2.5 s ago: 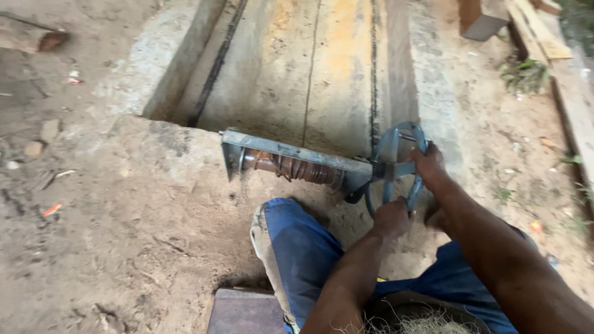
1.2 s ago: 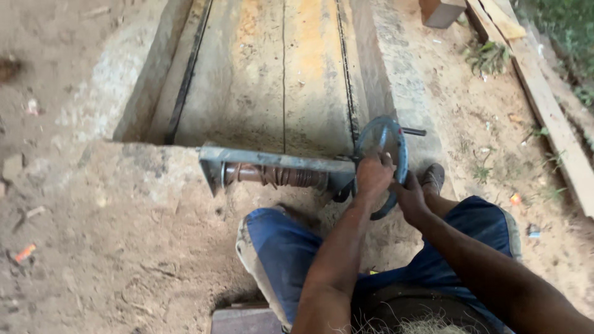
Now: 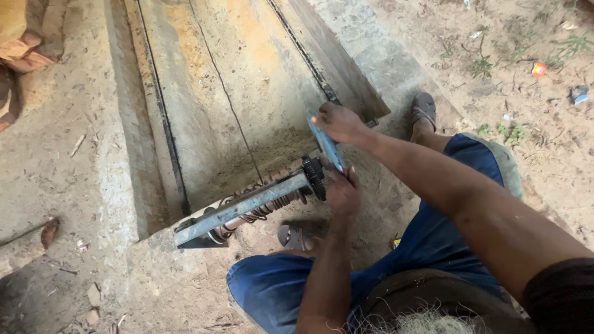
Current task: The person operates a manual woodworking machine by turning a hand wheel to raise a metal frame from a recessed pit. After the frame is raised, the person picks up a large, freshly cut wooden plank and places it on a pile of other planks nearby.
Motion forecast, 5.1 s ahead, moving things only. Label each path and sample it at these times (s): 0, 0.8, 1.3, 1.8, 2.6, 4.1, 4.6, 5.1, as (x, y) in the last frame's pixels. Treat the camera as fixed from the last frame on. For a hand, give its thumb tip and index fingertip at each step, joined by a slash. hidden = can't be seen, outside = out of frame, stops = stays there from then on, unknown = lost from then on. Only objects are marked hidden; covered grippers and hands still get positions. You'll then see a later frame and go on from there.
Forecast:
blue metal hand wheel with crank handle: (329, 148) (332, 160) (329, 154) (335, 162) (328, 155) (333, 155) (331, 156) (328, 148)
left hand: (352, 168)/(339, 171) (362, 202)/(349, 200) (328, 178)/(317, 170) (326, 117)/(313, 124) (346, 152)/(323, 146) (323, 112)/(312, 124) (335, 135)/(319, 140) (353, 169)/(333, 166)
right hand: (314, 119)/(323, 114) (313, 137)/(322, 131) (327, 168)/(332, 162) (337, 178)/(343, 168) (336, 119)/(335, 121) (339, 187)/(344, 179) (348, 208)/(350, 202) (329, 123)/(330, 138)

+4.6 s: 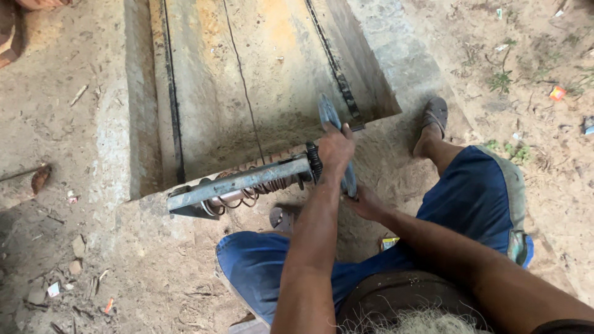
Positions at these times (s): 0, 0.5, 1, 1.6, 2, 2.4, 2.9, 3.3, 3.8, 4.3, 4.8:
left hand: (347, 124)/(330, 127) (358, 161)/(339, 156) (358, 169)/(341, 161) (349, 197)/(349, 190) (321, 114)/(316, 117) (340, 113)/(327, 121) (354, 162)/(336, 157) (358, 197)/(345, 187) (319, 165)/(319, 161) (342, 120)/(326, 126) (357, 172)/(340, 169)
right hand: (345, 200)/(348, 194) (343, 112)/(341, 127) (326, 118)/(332, 109) (336, 152)/(342, 134) (339, 175)/(349, 151) (350, 167)/(347, 165) (356, 113)/(355, 119) (322, 127)/(327, 131) (336, 174)/(341, 170) (345, 207)/(349, 203) (342, 121)/(341, 135)

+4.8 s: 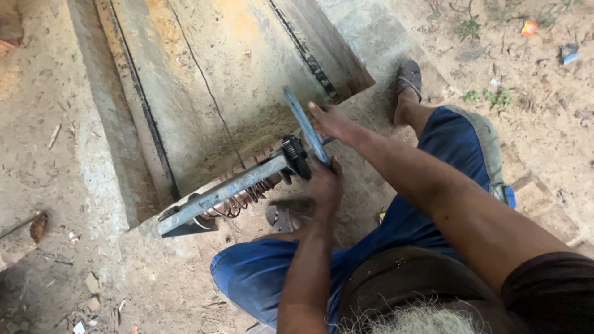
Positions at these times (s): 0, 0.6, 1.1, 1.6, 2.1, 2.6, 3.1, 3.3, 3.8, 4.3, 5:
left hand: (335, 157)/(319, 158) (343, 183)/(332, 176) (291, 122)/(292, 125) (316, 117)/(304, 124) (333, 152)/(314, 149) (327, 171)/(324, 165) (294, 110)/(291, 117) (304, 104)/(295, 120) (317, 125)/(304, 136) (337, 169)/(318, 162) (293, 151)/(292, 148)
right hand: (311, 108)/(314, 122) (302, 140)/(309, 127) (319, 172)/(323, 161) (338, 142)/(328, 154) (291, 100)/(297, 107) (296, 128)/(306, 123) (316, 164)/(323, 153) (318, 166)/(323, 161) (330, 117)/(329, 128) (291, 123)/(302, 119) (312, 162)/(317, 149)

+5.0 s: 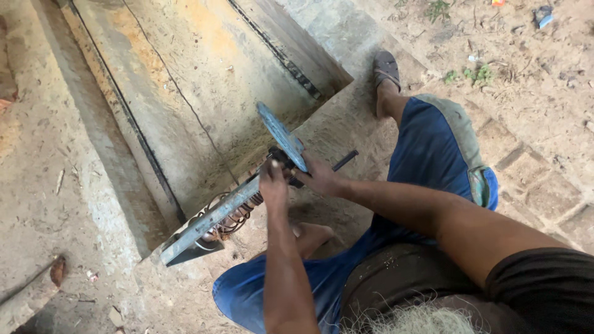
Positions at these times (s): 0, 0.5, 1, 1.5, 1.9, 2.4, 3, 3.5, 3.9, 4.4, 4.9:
left hand: (276, 165)/(276, 162) (281, 125)/(268, 127) (299, 145)/(278, 143) (315, 164)/(290, 158) (297, 180)/(295, 172) (273, 121)/(266, 127) (293, 137)/(277, 138) (316, 165)/(294, 162) (298, 176)/(302, 169) (266, 129)/(270, 133) (290, 132)/(281, 136)
right hand: (296, 173)/(299, 159) (299, 180)/(302, 166) (324, 184)/(317, 172) (262, 134)/(271, 125) (287, 160)/(293, 145) (304, 182)/(309, 166) (310, 170)/(312, 164) (265, 134)/(277, 136) (280, 154)/(287, 153) (303, 180)/(307, 166) (331, 191)/(328, 182)

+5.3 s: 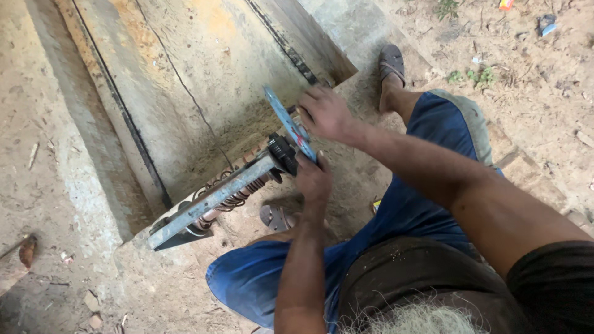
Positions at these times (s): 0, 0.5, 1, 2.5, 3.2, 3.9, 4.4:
left hand: (321, 153)/(302, 151) (330, 167)/(314, 167) (321, 180)/(318, 169) (315, 133)/(301, 135) (338, 175)/(332, 172) (284, 96)/(280, 108) (294, 105)/(277, 111)
right hand: (302, 113)/(301, 104) (273, 115)/(282, 102) (288, 138)/(292, 112) (315, 99)/(309, 113) (282, 120)/(289, 120) (304, 154)/(310, 141) (315, 174)/(317, 166)

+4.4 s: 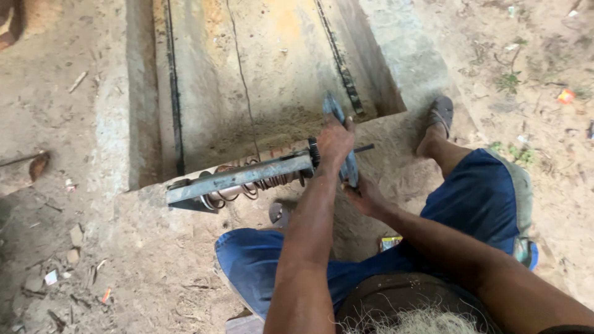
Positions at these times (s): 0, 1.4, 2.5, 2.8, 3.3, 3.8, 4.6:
left hand: (352, 118)/(332, 119) (326, 152)/(326, 151) (358, 152)/(340, 140) (362, 176)/(347, 164) (356, 188)/(349, 179) (329, 140)/(321, 136) (349, 120)/(337, 122)
right hand: (346, 189)/(349, 183) (338, 156)/(347, 147) (364, 158)/(363, 154) (360, 128)/(359, 102) (363, 145)/(367, 127) (364, 159)/(368, 140) (371, 173)/(373, 167)

